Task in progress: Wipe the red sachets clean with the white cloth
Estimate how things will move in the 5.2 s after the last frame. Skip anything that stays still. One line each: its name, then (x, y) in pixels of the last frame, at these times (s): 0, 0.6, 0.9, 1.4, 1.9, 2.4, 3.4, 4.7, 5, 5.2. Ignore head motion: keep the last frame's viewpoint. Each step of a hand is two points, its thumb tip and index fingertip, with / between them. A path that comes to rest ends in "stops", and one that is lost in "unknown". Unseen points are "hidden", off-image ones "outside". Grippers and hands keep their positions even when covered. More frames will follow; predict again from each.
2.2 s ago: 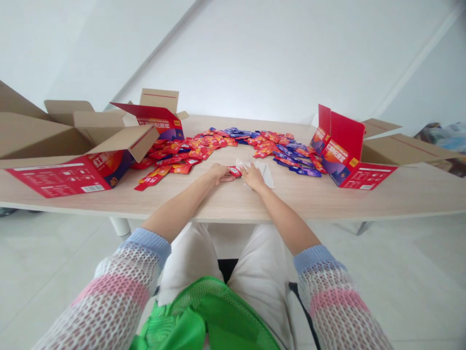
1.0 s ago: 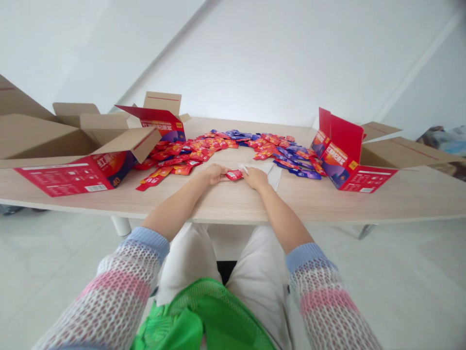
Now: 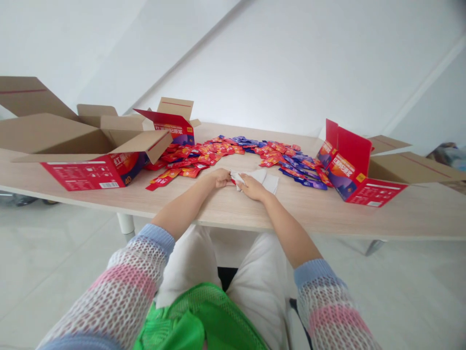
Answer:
white cloth: (248, 178) (255, 176) (248, 180) (245, 180) (250, 182) (258, 178) (243, 180) (255, 176) (247, 179) (247, 183)
right hand: (236, 182)/(235, 175) (244, 177)/(245, 175) (237, 183)/(237, 174) (241, 175)/(239, 187) (251, 171)/(255, 185) (256, 170)/(259, 181) (237, 191)/(231, 185) (250, 174)/(253, 177) (245, 175)/(240, 175) (240, 178)/(231, 183)

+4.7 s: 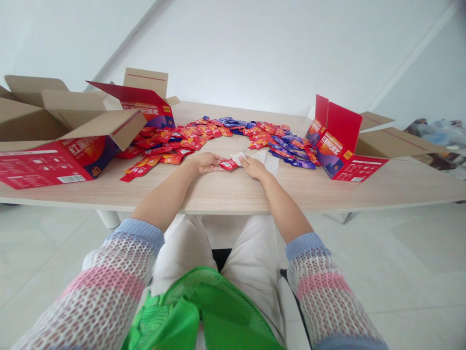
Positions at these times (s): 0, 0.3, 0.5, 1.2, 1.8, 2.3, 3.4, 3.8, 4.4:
white cloth: (244, 159) (236, 163) (235, 167) (240, 165) (244, 165) (236, 169) (247, 162) (247, 161) (236, 167)
red sachet: (229, 164) (224, 167) (219, 166) (225, 166) (226, 165) (221, 166) (230, 166) (230, 165) (223, 167)
right hand: (239, 157)/(242, 160) (234, 159)/(228, 160) (228, 162)/(219, 168) (234, 159)/(234, 158) (235, 164)/(234, 159) (227, 177)/(221, 162) (238, 163)/(239, 163) (239, 163)/(240, 162) (229, 175)/(224, 165)

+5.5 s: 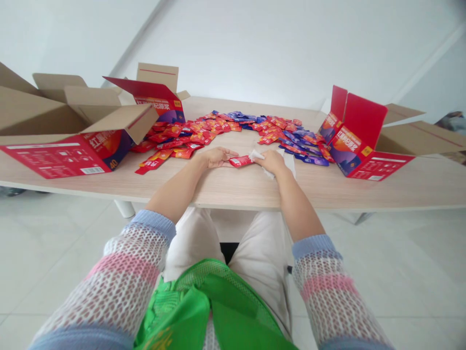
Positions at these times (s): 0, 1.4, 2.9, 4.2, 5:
white cloth: (261, 158) (245, 161) (251, 159) stops
right hand: (252, 159)/(261, 165) (238, 167)/(234, 162) (242, 157)/(244, 160) (247, 156)/(248, 158) (245, 161)/(246, 159)

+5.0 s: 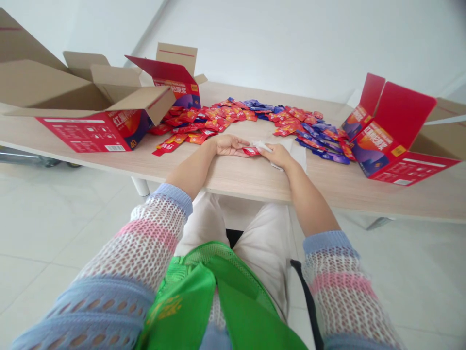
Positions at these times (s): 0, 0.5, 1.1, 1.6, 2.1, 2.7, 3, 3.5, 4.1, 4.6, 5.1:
white cloth: (267, 150) (254, 154) (263, 153) (264, 150) (280, 147) (274, 140) (262, 145) (255, 146) (271, 151) (270, 151) (275, 149)
red sachet: (250, 151) (245, 152) (254, 146) (250, 145) (254, 147) (253, 144) (249, 146) (246, 151) (251, 146) (249, 146) (246, 138)
left hand: (242, 149)/(253, 142) (245, 149)/(253, 142) (245, 146)/(254, 145) (244, 145)/(250, 143) (243, 143)/(247, 141) (239, 137)/(243, 138) (242, 136)/(247, 139) (245, 141)/(247, 142) (245, 142)/(247, 142) (245, 146)/(245, 143) (238, 132)/(237, 133)
right hand: (259, 150)/(259, 149) (251, 161)/(245, 151) (257, 153)/(253, 148) (257, 152)/(254, 147) (272, 149)/(274, 147) (264, 141)/(266, 145) (250, 153)/(251, 143) (249, 160)/(241, 150) (263, 159)/(260, 155) (264, 157)/(262, 154) (268, 150)/(269, 148)

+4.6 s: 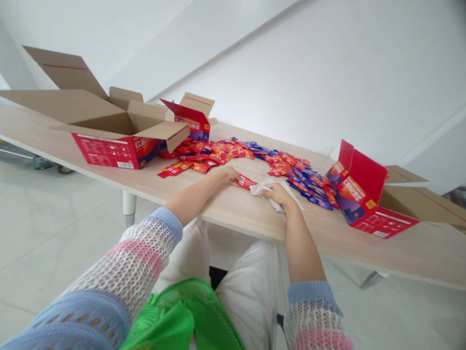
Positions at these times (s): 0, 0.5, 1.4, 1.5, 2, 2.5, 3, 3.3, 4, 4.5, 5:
white cloth: (264, 191) (268, 188) (262, 191) (263, 190) (280, 183) (265, 192) (268, 192) (268, 192) (268, 192) (268, 192) (274, 193)
red sachet: hidden hidden hidden hidden hidden hidden hidden hidden (260, 177) (256, 177) (246, 179)
left hand: (242, 181)/(243, 178) (238, 168)/(237, 169) (203, 156)/(207, 153) (203, 155)/(205, 150) (222, 167)/(226, 166) (222, 164)/(225, 165) (222, 164)/(224, 166) (223, 166)/(225, 167) (225, 170)/(228, 170) (245, 185)/(250, 177) (238, 178)/(240, 175)
right hand: (258, 193)/(256, 191) (262, 187)/(263, 186) (263, 188)/(264, 186) (263, 188)/(264, 185) (289, 175)/(292, 174) (262, 179)/(261, 177) (296, 185)/(301, 181) (300, 189)/(310, 184) (266, 183)/(267, 181) (267, 176)/(266, 169) (260, 191)/(282, 182)

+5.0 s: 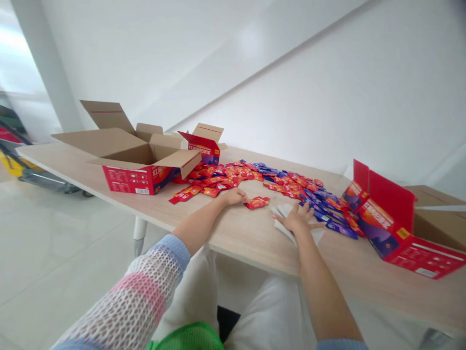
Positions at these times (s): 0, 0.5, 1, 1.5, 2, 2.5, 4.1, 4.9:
white cloth: (289, 220) (291, 211) (272, 207) (265, 215) (276, 217) (269, 217) (269, 217) (278, 214)
red sachet: (257, 202) (256, 201) (256, 210) (254, 219) (255, 214) (258, 202) hidden (252, 208)
left hand: (249, 201)/(251, 198) (250, 196)/(252, 194) (251, 216)/(262, 203) (253, 221)/(266, 204) (254, 219)/(266, 206) (252, 224)/(263, 202) unknown
right hand: (273, 215)/(296, 204) (286, 201)/(297, 201) (266, 201)/(274, 193) (255, 215)/(260, 207) (260, 210)/(267, 211) (255, 228)/(252, 211) (260, 217)/(254, 213) (269, 212)/(268, 205)

